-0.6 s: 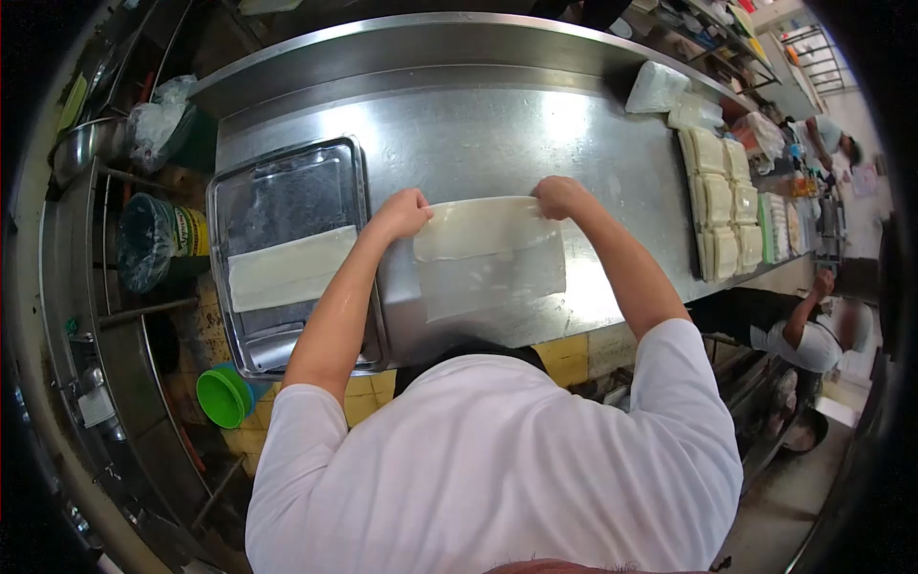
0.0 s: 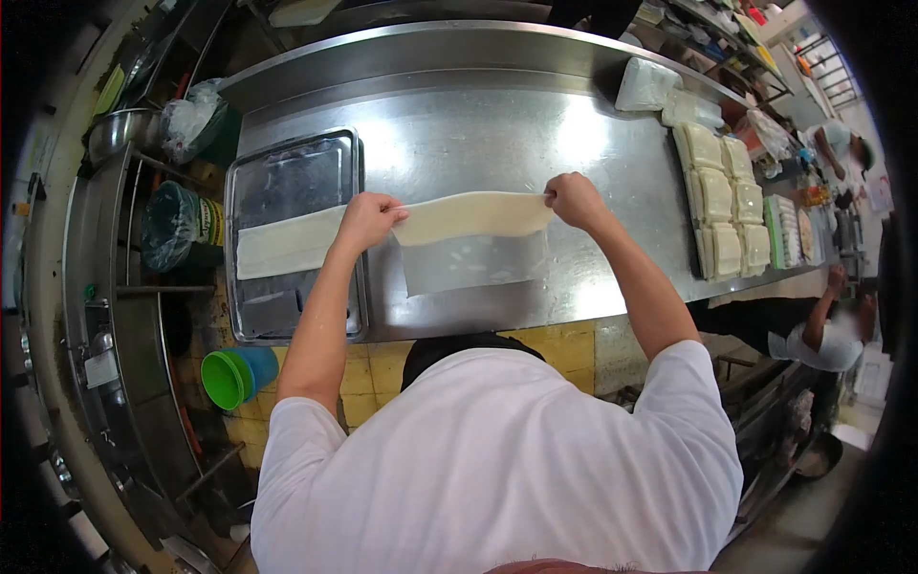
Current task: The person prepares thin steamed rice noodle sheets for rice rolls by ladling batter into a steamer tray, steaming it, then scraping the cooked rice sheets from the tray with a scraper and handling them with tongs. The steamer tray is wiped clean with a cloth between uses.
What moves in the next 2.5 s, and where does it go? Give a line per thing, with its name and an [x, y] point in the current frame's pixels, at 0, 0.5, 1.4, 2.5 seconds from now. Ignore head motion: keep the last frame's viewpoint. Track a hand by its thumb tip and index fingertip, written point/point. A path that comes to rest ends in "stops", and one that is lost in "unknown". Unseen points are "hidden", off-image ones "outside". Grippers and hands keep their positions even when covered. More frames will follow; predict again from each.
pale rice noodle sheet: [473, 215] [484, 278] [473, 282] [576, 289]
clear plastic film: [475, 263] [475, 263] [479, 276] [537, 262]
left hand: [404, 213]/[400, 209] [412, 313]/[411, 301] [411, 280]/[402, 271] [565, 240]/[547, 239]
right hand: [553, 198]/[551, 196] [562, 293]/[555, 286] [414, 268]/[413, 260] [583, 313]/[586, 298]

